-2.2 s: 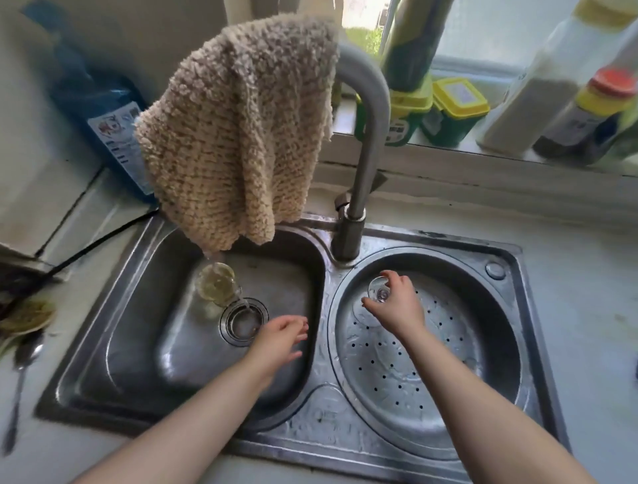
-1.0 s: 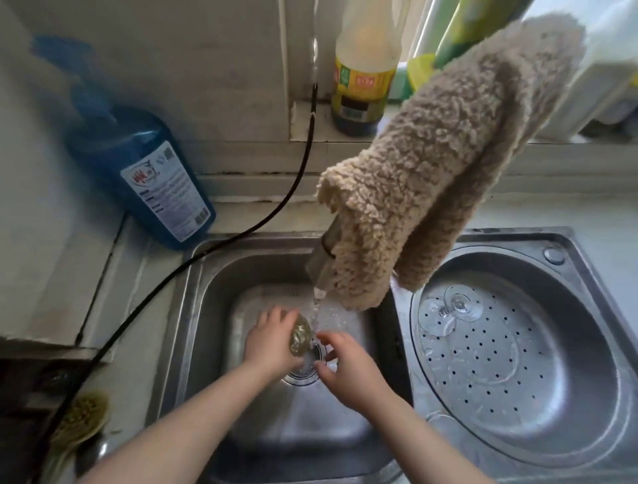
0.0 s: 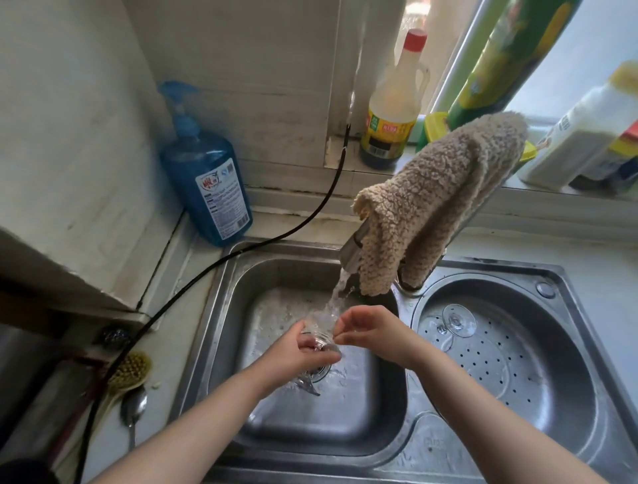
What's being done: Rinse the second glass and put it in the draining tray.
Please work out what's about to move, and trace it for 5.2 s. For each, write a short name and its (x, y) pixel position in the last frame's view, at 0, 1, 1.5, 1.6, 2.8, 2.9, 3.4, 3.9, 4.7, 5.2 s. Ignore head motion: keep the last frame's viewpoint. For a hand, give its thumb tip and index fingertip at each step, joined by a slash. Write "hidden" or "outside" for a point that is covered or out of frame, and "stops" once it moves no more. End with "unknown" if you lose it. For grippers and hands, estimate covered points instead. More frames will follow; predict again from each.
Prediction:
clear stemmed wine glass: (315, 344) (327, 326) (327, 325) (325, 322) (329, 320) (328, 316) (327, 312) (331, 312) (334, 334) (323, 311)
left hand: (338, 357)/(325, 322) (342, 359)/(324, 301) (340, 357)/(319, 300) (341, 355)/(318, 298) (337, 327)/(332, 307) (338, 333)/(328, 306) (330, 328)/(328, 305) (334, 327)/(335, 310) (335, 292)/(337, 315) (309, 305)/(310, 310)
right hand: (336, 344)/(336, 336) (351, 347)/(317, 317) (324, 368)/(304, 330) (331, 362)/(303, 329) (335, 356)/(311, 327) (336, 354)/(321, 334) (323, 347)/(316, 332) (333, 341)/(305, 309) unknown

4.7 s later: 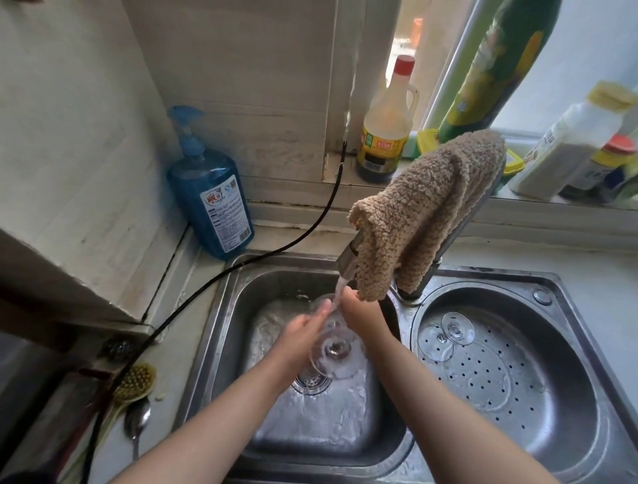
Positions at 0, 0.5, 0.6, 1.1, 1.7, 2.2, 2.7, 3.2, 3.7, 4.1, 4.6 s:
clear stemmed wine glass: (334, 341) (323, 320) (323, 319) (326, 311) (330, 324) (324, 331) (328, 336) (323, 333) (333, 332) (332, 326) (325, 325)
left hand: (334, 301)/(337, 323) (310, 315)/(310, 320) (318, 318)/(318, 324) (318, 311)/(329, 317) (330, 331)/(335, 338) (323, 343)/(336, 330) (335, 340)/(341, 342) (322, 306)/(333, 309) (346, 319)/(346, 318) (336, 310)/(346, 308) (323, 308)/(336, 313)

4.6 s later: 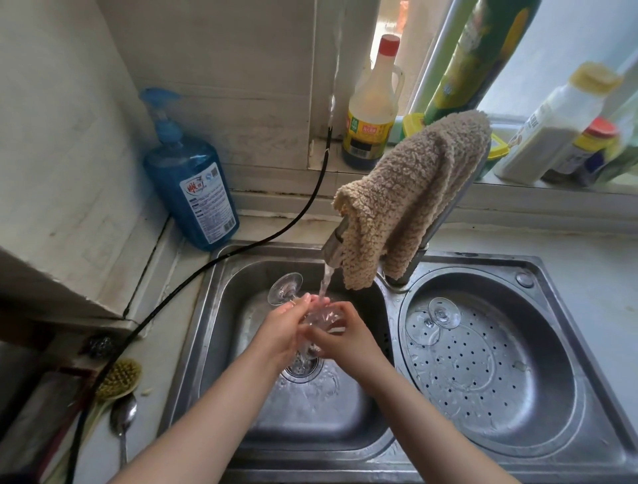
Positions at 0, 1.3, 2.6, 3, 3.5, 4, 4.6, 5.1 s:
clear stemmed wine glass: (313, 313) (312, 314) (313, 323) (317, 352) (316, 325) (306, 320) (314, 333) (302, 330)
left hand: (311, 297)/(324, 301) (299, 306)/(296, 301) (319, 293)/(310, 293) (302, 294)/(333, 316) (305, 259)/(333, 285) (284, 278)/(297, 300) (301, 300)/(327, 314) (289, 297)/(313, 312)
right hand: (299, 329)/(316, 309) (322, 300)/(315, 294) (330, 309)/(315, 313) (312, 295)/(319, 321) (313, 268)/(314, 288) (317, 277)/(317, 306) (304, 299)/(331, 320) (314, 287)/(323, 313)

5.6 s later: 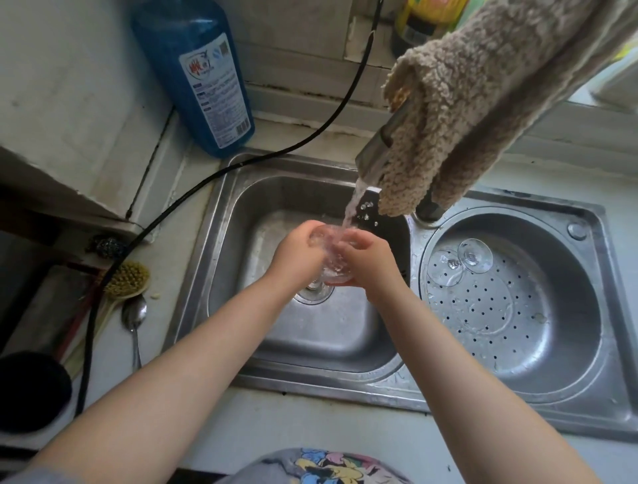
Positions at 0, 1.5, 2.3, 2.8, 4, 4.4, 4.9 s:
clear stemmed wine glass: (331, 253) (327, 258) (329, 245) (328, 230) (331, 233) (331, 246) (339, 235)
left hand: (325, 238)/(337, 229) (306, 255)/(312, 260) (331, 220)/(319, 219) (334, 201)/(314, 210) (311, 207)/(352, 224) (325, 229)/(344, 250) (356, 230)/(358, 243)
right hand: (335, 247)/(328, 240) (350, 247)/(327, 262) (319, 235)/(313, 243) (322, 220)/(324, 226) (319, 222)/(317, 230) (325, 236)/(318, 261) (347, 246)/(342, 255)

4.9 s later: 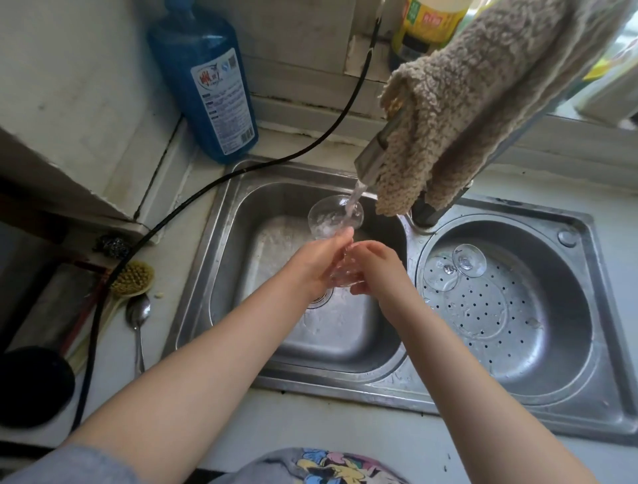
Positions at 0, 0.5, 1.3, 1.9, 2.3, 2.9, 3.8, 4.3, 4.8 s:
clear stemmed wine glass: (338, 237) (336, 237) (345, 235) (345, 237) (345, 225) (334, 242) (472, 296) (453, 301) (448, 303)
left hand: (354, 233)/(357, 245) (351, 236)/(356, 247) (378, 231)/(332, 209) (372, 248)/(345, 207) (371, 257)/(342, 193) (331, 202)/(348, 231) (439, 273)/(425, 289) (442, 311)/(414, 284) (436, 321)/(413, 289)
right hand: (345, 247)/(341, 256) (346, 254)/(336, 260) (332, 246)/(325, 235) (323, 245)/(310, 238) (351, 240)/(335, 217) (334, 275)/(344, 243) (493, 303)/(528, 277) (447, 306)/(467, 280) (453, 314)/(478, 278)

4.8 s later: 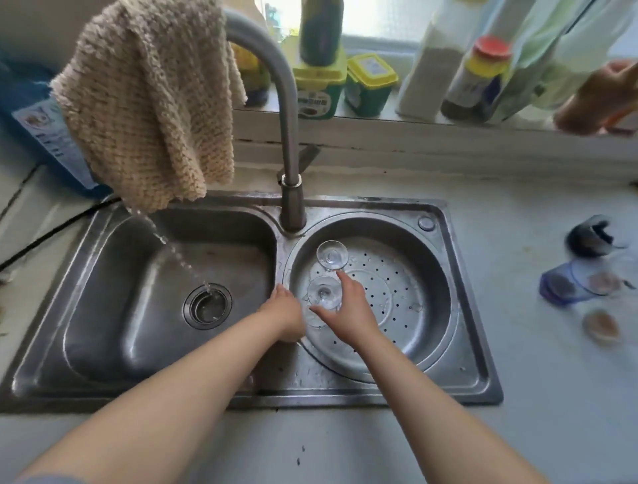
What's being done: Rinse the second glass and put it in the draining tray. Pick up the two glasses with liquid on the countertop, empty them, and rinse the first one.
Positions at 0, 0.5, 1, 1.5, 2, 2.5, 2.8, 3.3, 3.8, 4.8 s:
small blue glass: (570, 282) (570, 282) (570, 282) (584, 284) (564, 284) (443, 316) (300, 373) (128, 365) (113, 299) (169, 258)
clear glass tumbler: (610, 323) (610, 323) (610, 323) (604, 322) (590, 318) (494, 310) (376, 346) (228, 304) (205, 268) (203, 268)
left hand: (297, 314)/(282, 288) (460, 345)/(438, 320) (636, 364)/(629, 298) (599, 313)/(600, 249) (594, 304)/(566, 257) (482, 336)/(433, 291) (338, 394)/(279, 348) (159, 387)/(100, 335) (135, 310)/(100, 273) (187, 283)/(175, 230)
right hand: (311, 304)/(339, 268) (465, 377)/(489, 349) outside (627, 334)/outside (616, 328)/outside (532, 356)/(539, 282) (386, 414)/(401, 321) (179, 361)/(222, 280) (164, 291)/(198, 244) (159, 278)/(176, 247)

